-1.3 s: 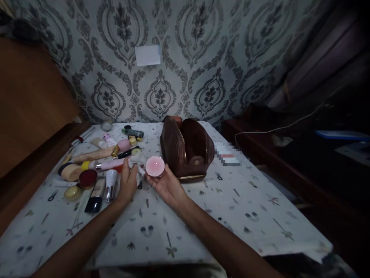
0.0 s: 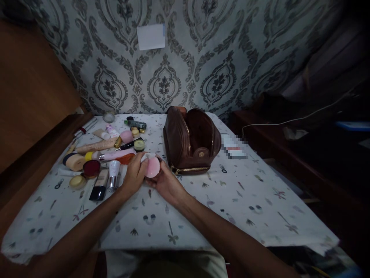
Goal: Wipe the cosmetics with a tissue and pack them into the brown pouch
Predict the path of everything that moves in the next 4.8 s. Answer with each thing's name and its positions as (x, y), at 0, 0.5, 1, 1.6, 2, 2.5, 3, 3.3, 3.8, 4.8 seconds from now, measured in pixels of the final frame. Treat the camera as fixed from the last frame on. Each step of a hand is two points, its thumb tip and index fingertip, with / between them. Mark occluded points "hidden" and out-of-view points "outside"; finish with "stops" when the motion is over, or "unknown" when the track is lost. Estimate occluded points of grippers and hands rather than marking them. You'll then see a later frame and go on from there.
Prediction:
white tissue: (145, 158) (143, 158) (158, 166) (152, 165) (148, 159) (141, 165) (145, 164) (146, 161) (149, 165) (141, 164)
left hand: (147, 158)/(150, 158) (146, 158)/(150, 158) (153, 171)/(162, 159) (149, 169)/(156, 161) (145, 162)/(150, 156) (138, 155)/(139, 165) (150, 163)/(149, 161) (147, 163)/(149, 155) (151, 165)/(154, 162) (139, 164)/(143, 165)
right hand: (159, 160)/(155, 157) (159, 161)/(160, 154) (159, 161)/(161, 157) (163, 157)/(154, 157) (160, 159)/(153, 157) (160, 158)/(153, 158) (158, 162)/(156, 154) (158, 161)/(157, 153) (157, 163)/(156, 155) (155, 168)/(155, 159)

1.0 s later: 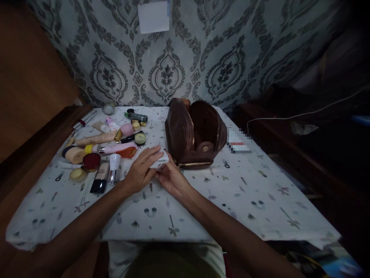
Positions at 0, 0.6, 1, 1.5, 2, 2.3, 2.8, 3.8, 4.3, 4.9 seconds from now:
white tissue: (160, 160) (154, 159) (149, 153) (142, 159) (146, 158) (147, 155) (151, 159) (142, 158) (143, 155) (147, 159)
left hand: (155, 165)/(165, 154) (151, 163)/(158, 156) (146, 156)/(152, 150) (140, 149)/(140, 159) (152, 157)/(150, 155) (148, 157)/(151, 148) (153, 159)/(155, 156) (140, 158)/(144, 159) (140, 155)/(144, 152) (143, 157)/(148, 157)
right hand: (161, 156)/(163, 151) (165, 151)/(156, 151) (162, 153)/(155, 151) (162, 152)/(155, 151) (160, 156)/(158, 148) (160, 155)/(159, 147) (159, 157)/(158, 149) (157, 162)/(157, 153) (154, 165)/(156, 151) (153, 170)/(151, 154)

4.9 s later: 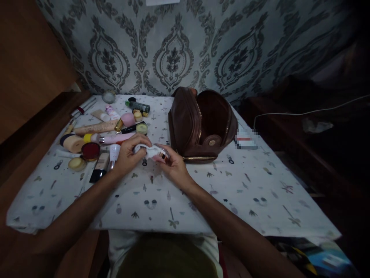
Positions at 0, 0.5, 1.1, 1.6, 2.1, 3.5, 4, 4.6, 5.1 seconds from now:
round pink compact: (159, 155) (159, 152) (163, 150) (159, 152) (159, 152) (157, 152) (158, 149) (155, 152) (148, 141)
white tissue: (149, 151) (148, 142) (151, 144) (147, 144) (145, 144) (144, 141) (146, 142) (143, 140) (135, 132)
left hand: (145, 148)/(151, 149) (146, 142)/(151, 140) (149, 144)/(156, 140) (149, 142)/(151, 143) (147, 143)/(149, 137) (146, 141)/(147, 137) (148, 142)/(149, 138) (145, 140)/(147, 136) (135, 133)/(136, 128)
right hand: (155, 162)/(153, 146) (156, 159)/(159, 143) (159, 154)/(163, 140) (161, 152)/(162, 145) (159, 153)/(161, 146) (158, 153)/(158, 147) (159, 151)/(164, 148) (155, 148)/(155, 146) (148, 138)/(151, 137)

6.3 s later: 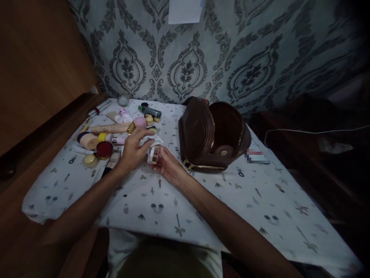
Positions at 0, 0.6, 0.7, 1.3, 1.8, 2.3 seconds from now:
round pink compact: (155, 154) (164, 148) (166, 147) (170, 144) (161, 151) (167, 143)
white tissue: (153, 141) (160, 148) (161, 150) (160, 152) (157, 145) (155, 143)
left hand: (153, 139)/(155, 136) (160, 147)/(164, 145) (161, 150)/(166, 147) (160, 152)/(165, 151) (156, 143)/(159, 141) (156, 143)/(156, 141)
right hand: (158, 145)/(155, 147) (169, 137)/(163, 144) (171, 137)/(165, 142) (177, 139)/(169, 140) (167, 142)/(163, 144) (171, 140)/(170, 136)

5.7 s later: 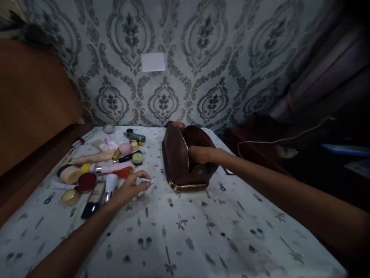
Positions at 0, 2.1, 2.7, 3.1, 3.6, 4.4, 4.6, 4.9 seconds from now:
white tissue: (146, 181) (148, 183) (121, 165) (142, 171) (137, 167) (132, 164) (129, 170) (124, 164)
frosted jar with gold lid: (108, 128) (102, 125) (142, 161) (147, 174) (144, 174) (139, 171) (136, 173) (135, 174)
left hand: (152, 184)/(149, 181) (151, 191)/(155, 184) (126, 159)/(125, 159) (143, 174)/(148, 165) (135, 165)/(141, 160) (135, 165)/(137, 155) (130, 161)/(140, 160) (127, 165)/(128, 158)

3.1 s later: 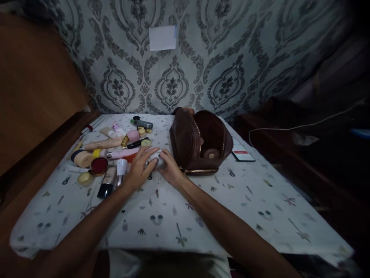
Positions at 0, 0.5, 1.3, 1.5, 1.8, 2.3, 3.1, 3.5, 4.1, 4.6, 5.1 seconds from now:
white tissue: (154, 156) (148, 153) (144, 150) (141, 155) (136, 149) (138, 150) (141, 151) (144, 156) (138, 153) (137, 152) (143, 153)
frosted jar with gold lid: (160, 158) (157, 158) (152, 155) (150, 157) (149, 158) (153, 155) (154, 154) (155, 158) (150, 166) (150, 159) (159, 152)
left hand: (156, 159)/(160, 150) (146, 150)/(151, 146) (147, 150)/(148, 141) (142, 145)/(151, 145) (139, 151)/(140, 143) unknown
right hand: (158, 153)/(159, 153) (161, 149)/(158, 150) (157, 154)/(154, 150) (154, 156)/(153, 150) (151, 159)/(152, 149) (155, 157)/(155, 146) (151, 161)/(154, 145) (147, 167)/(150, 150) (144, 176)/(144, 156) (145, 169)/(149, 151) (153, 156)/(158, 146)

